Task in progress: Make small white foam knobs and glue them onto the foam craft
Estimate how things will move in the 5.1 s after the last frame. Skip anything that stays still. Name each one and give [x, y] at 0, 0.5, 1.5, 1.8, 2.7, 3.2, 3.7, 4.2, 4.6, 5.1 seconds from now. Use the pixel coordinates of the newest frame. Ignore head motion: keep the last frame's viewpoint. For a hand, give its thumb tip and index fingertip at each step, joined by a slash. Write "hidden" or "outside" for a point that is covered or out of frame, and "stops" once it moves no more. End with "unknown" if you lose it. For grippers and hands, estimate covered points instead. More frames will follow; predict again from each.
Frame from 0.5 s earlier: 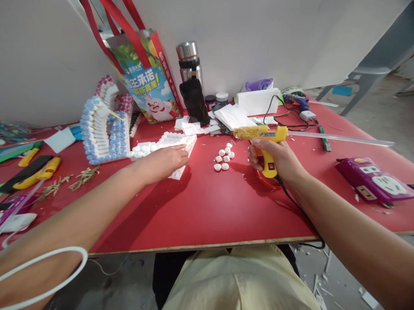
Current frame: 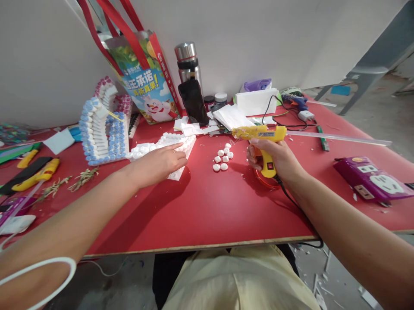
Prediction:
yellow hot glue gun: [264, 142] [264, 142] [265, 142] [266, 140] [271, 134] [268, 136] [265, 138] [260, 141] [242, 146] [241, 156]
white foam craft: [166, 152] [165, 152] [165, 153] [166, 151] [163, 160] [172, 156] [171, 147] stops
small white foam knob: [217, 168] [217, 168] [217, 168] [217, 168] [217, 168] [217, 168] [217, 168] [215, 166] [200, 156] [202, 155]
left hand: [171, 161]/[183, 170] [162, 178]/[181, 160] [164, 175]/[154, 153] [169, 155]/[165, 138] [171, 163]/[179, 151] [175, 161]/[187, 152] [201, 159]/[206, 154] [219, 168]/[217, 170] [200, 158]/[199, 153] [200, 158]/[201, 152]
right hand: [252, 141]/[254, 149] [252, 141]/[252, 146] [253, 139]/[252, 146] [254, 138]/[253, 148] [260, 131]/[257, 138] [258, 133]/[256, 143] [253, 136]/[251, 146] [248, 140]/[248, 150] [230, 149]/[229, 160] [229, 159]/[239, 173]

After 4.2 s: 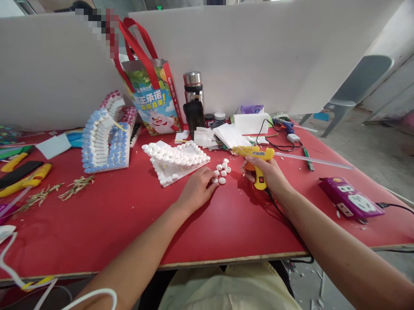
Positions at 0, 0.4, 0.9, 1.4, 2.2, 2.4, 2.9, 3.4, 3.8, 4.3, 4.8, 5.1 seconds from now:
yellow hot glue gun: [256, 160] [242, 164] [241, 172] [239, 174] [239, 173] [238, 174] [239, 173] [242, 170] [250, 163] stops
small white foam knob: [215, 180] [202, 171] [204, 169] [204, 169] [203, 168] [204, 169] [203, 168] [206, 170] [189, 179] [182, 176] stops
left hand: [219, 183]/[217, 184] [202, 172]/[201, 167] [202, 172]/[203, 166] [203, 172]/[203, 167] [202, 171]/[202, 166] [202, 171]/[201, 166] [202, 171]/[202, 167] [205, 173]/[204, 168] [191, 181]/[190, 178] [182, 177]/[180, 178] [184, 174]/[180, 175] [182, 174]/[181, 175]
right hand: [246, 158]/[246, 167] [231, 166]/[230, 176] [230, 174]/[238, 188] [227, 175]/[238, 189] [227, 174]/[240, 189] [226, 176]/[239, 190] [227, 175]/[241, 188] [233, 168]/[234, 182] [241, 158]/[238, 172] stops

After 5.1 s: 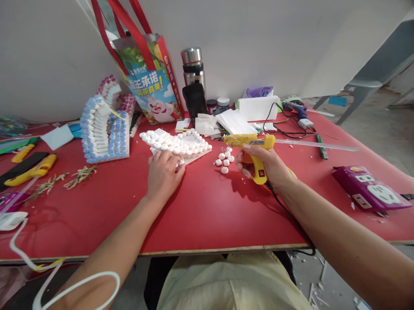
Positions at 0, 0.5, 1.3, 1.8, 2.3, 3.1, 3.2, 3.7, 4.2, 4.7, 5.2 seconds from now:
yellow hot glue gun: [255, 149] [255, 149] [254, 149] [254, 150] [257, 147] [264, 141] [264, 141] [265, 139] [261, 142] [254, 150] [247, 157]
small white foam knob: [219, 162] [219, 162] [219, 162] [219, 162] [219, 162] [219, 162] [219, 162] [218, 161] [204, 168] [209, 158] [206, 156]
left hand: [182, 163]/[180, 164] [180, 166]/[181, 161] [180, 164]/[184, 163] [181, 164]/[185, 163] [177, 165]/[180, 160] [226, 171]/[226, 171] [226, 170]/[225, 170] [218, 164]/[222, 159] [210, 168]/[207, 167] [209, 160]/[208, 156] [204, 157]/[204, 153]
right hand: [243, 146]/[242, 161] [243, 147]/[242, 159] [243, 147]/[242, 160] [243, 147]/[243, 160] [247, 144]/[246, 155] [252, 138]/[251, 145] [251, 138]/[251, 146] [253, 136]/[252, 145] [248, 141]/[248, 149] [241, 150]/[243, 160] [234, 158]/[242, 173]

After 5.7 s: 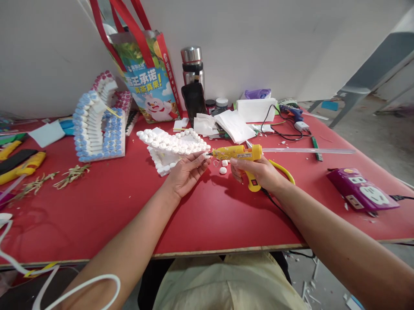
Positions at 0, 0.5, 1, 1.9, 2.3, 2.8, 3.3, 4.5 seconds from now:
left hand: [204, 157]/[204, 154] [204, 156]/[202, 154] [204, 157]/[202, 152] [206, 157]/[203, 144] [202, 157]/[203, 146] [206, 160]/[206, 155] stops

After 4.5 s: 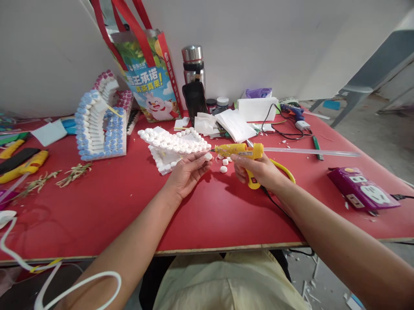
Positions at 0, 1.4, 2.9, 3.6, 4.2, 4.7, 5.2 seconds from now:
yellow hot glue gun: [246, 157] [256, 152] [254, 153] [300, 148] [297, 151] stops
small white foam knob: [208, 157] [186, 158] [174, 158] hidden hidden hidden hidden
left hand: [208, 158]/[207, 154] [188, 161]/[189, 162] [176, 158]/[176, 154] [196, 167]/[195, 155] [193, 166]/[195, 157] [181, 160]/[185, 162] [190, 164]/[195, 161]
right hand: [231, 156]/[245, 172] [239, 150]/[251, 169] [238, 152]/[250, 170] [282, 143]/[283, 156] [287, 160]/[295, 164] [252, 174]/[245, 171] [203, 158]/[198, 158]

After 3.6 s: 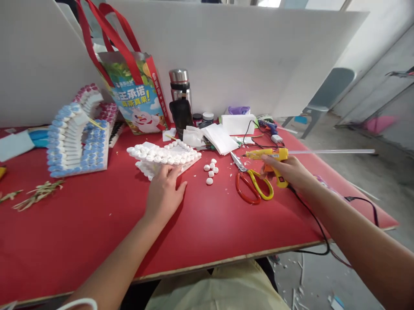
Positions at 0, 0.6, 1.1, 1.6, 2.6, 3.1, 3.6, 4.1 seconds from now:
left hand: [183, 181]/[183, 169] [180, 180]/[182, 172] [167, 175]/[172, 177] [177, 178]/[182, 175] stops
right hand: [260, 157]/[262, 168] [266, 171]/[273, 174] [234, 188]/[228, 184] [190, 171]/[185, 172] [190, 172]/[187, 174] [198, 170]/[190, 169] [194, 173]/[186, 174] [194, 174]/[186, 175]

